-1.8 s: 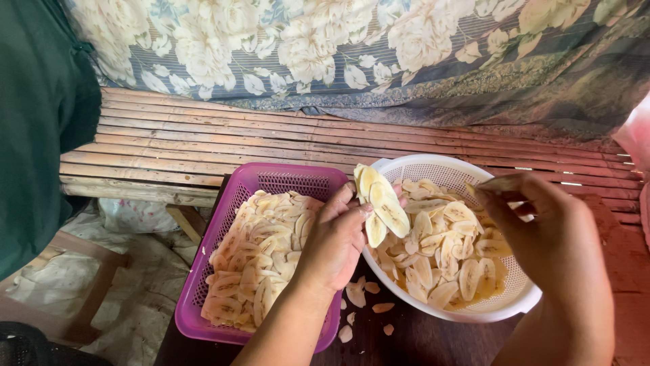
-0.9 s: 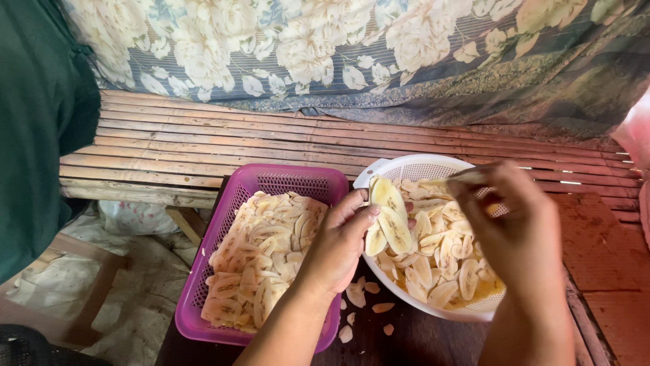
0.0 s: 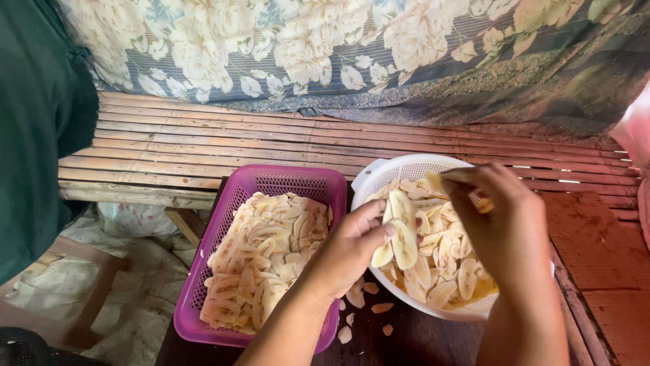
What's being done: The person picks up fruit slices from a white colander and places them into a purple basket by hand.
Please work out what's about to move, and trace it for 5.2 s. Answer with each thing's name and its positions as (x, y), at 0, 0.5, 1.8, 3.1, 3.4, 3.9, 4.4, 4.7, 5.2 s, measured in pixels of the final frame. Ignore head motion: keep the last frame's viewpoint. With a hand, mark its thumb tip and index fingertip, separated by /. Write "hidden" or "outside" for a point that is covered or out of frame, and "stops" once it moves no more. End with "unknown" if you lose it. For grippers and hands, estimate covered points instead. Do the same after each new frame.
small bunch of banana slices: (397, 230) (378, 211) (379, 215) (394, 219) (396, 213) hidden hidden hidden hidden
left hand: (396, 222)/(390, 195) (370, 205)/(382, 190) (378, 207)/(394, 202) (395, 220)/(402, 209) (400, 227)/(406, 191) (281, 217)/(288, 213) (258, 260)/(272, 252) (270, 285)/(273, 255) (261, 314)/(271, 271)
right hand: (451, 190)/(451, 178) (387, 230)/(395, 211) (460, 197)/(460, 185) (477, 193)/(473, 189) (410, 222)/(409, 202) (490, 182)/(485, 180) (533, 171)/(551, 151) (537, 171)/(552, 157) (530, 172)/(542, 157)

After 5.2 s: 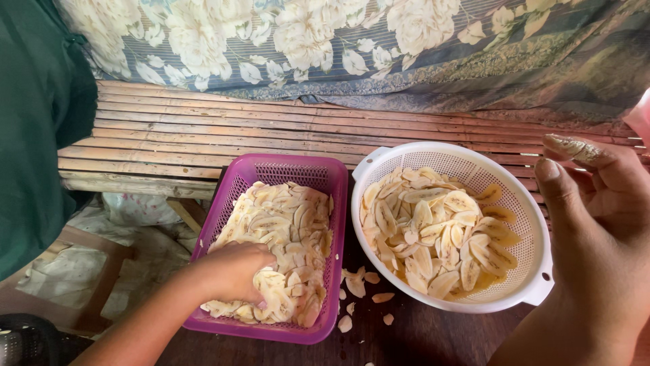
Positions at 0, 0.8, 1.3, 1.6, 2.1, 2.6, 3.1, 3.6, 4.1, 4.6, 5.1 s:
large handful of banana slices: (268, 285) (285, 300) (262, 229) (260, 221) (278, 215) (322, 241) (287, 197) (304, 202) (288, 183) (304, 182) (290, 175)
left hand: (259, 308)/(270, 265) (260, 315)/(283, 291) (261, 238)/(261, 218) (250, 205)/(259, 192) (269, 216)/(272, 190) (319, 251)/(322, 221) (281, 196)/(281, 160) (290, 195)/(298, 157) (258, 177)/(269, 146) (275, 183)/(279, 154) (260, 178)/(267, 154)
right hand: (543, 167)/(557, 150) (533, 169)/(545, 152) (498, 179)/(503, 160) (429, 202)/(434, 179) (363, 230)/(365, 202) (348, 205)/(340, 191) (453, 167)/(444, 164) (357, 215)/(350, 214) (499, 160)/(485, 169) (365, 221)/(362, 206) (343, 232)/(336, 223)

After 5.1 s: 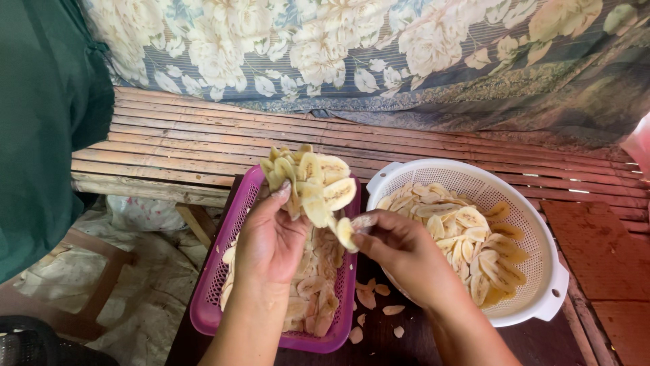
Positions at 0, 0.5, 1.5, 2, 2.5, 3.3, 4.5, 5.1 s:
large handful of banana slices: (310, 184) (316, 187) (351, 203) (362, 209) (361, 210) (381, 217) (378, 220) (405, 231)
banana slice: (346, 234) (441, 198) hidden hidden hidden hidden hidden hidden
left hand: (282, 187)/(288, 164) (294, 194)/(289, 161) (345, 214)/(335, 174) (360, 217)/(356, 185) (341, 209)/(345, 187) (364, 224)/(361, 182) (362, 223)/(357, 184) (404, 239)/(389, 200)
right hand: (359, 241)/(351, 232) (453, 202)/(446, 188) (389, 235)/(395, 216) (386, 223)/(383, 196) (440, 211)/(438, 197) (522, 177)/(524, 168) (485, 241)/(479, 230) (466, 218)/(458, 208)

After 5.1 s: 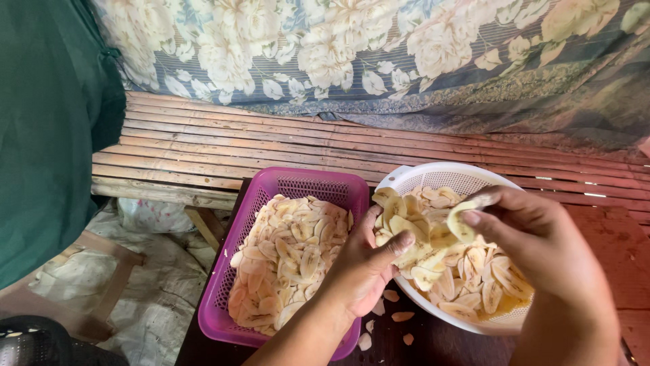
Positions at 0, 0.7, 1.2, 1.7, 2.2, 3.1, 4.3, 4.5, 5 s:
large handful of banana slices: (411, 232) (408, 235) (395, 228) (381, 217) (385, 212) (430, 266) (397, 225) (379, 208) (355, 194)
banana slice: hidden (456, 212) (514, 214) hidden hidden hidden hidden hidden hidden
left hand: (411, 239)/(395, 200) (406, 240)/(393, 204) (394, 228)/(382, 198) (379, 221)/(367, 194) (383, 238)/(381, 193) (411, 272)/(421, 228) (372, 213)/(377, 195) (372, 219)/(358, 179) (356, 211)/(334, 168)
right hand: (474, 218)/(465, 209) (468, 213)/(459, 201) (539, 189)/(536, 193) (406, 253)/(408, 223) (404, 235)/(410, 217) (431, 219)/(423, 218) (512, 196)/(522, 185) (436, 229)/(422, 212) (486, 207)/(472, 206)

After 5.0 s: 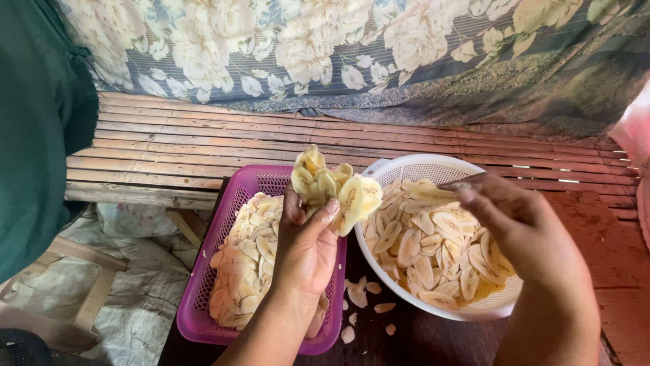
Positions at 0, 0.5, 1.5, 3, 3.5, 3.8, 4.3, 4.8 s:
large handful of banana slices: (333, 190) (356, 202) (358, 203) (373, 215) (374, 228) (379, 224) (369, 216) (363, 213)
banana slice: hidden hidden hidden hidden hidden hidden (379, 209) (424, 198)
left hand: (334, 207)/(311, 165) (361, 221)/(328, 177) (356, 219)/(337, 172) (385, 231)/(367, 192) (389, 244)/(381, 205) (377, 231)/(375, 201) (369, 225)/(363, 192) (361, 220)/(351, 190)
right hand: (462, 198)/(449, 197) (408, 221)/(412, 203) (411, 218)/(404, 203) (407, 218)/(404, 197) (390, 223)/(386, 206) (471, 182)/(483, 175) (409, 225)/(407, 210) (457, 208)/(450, 190)

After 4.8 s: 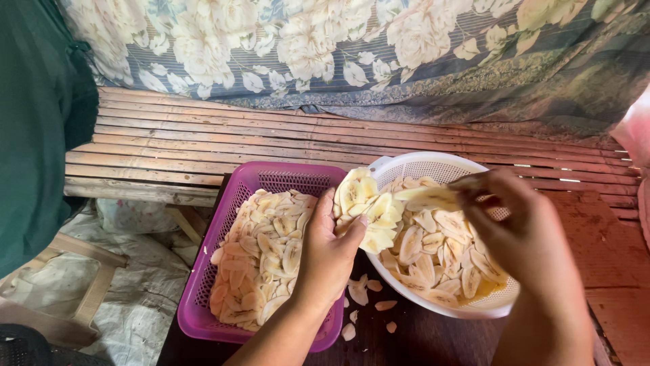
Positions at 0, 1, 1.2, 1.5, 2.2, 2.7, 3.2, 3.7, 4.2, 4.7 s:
left hand: (365, 217)/(355, 187) (366, 218)/(358, 187) (370, 220)/(361, 189) (367, 218)/(359, 187) (355, 214)/(349, 188) (347, 211)/(349, 179) (358, 213)/(351, 181) (356, 212)/(350, 183) (354, 213)/(350, 183) (368, 224)/(361, 187)
right hand: (461, 206)/(455, 188) (462, 199)/(459, 179) (409, 218)/(410, 196) (417, 219)/(417, 209) (384, 235)/(382, 210) (373, 250)/(374, 226) (410, 216)/(411, 195) (395, 235)/(397, 218) (446, 201)/(445, 184) (392, 252)/(386, 212)

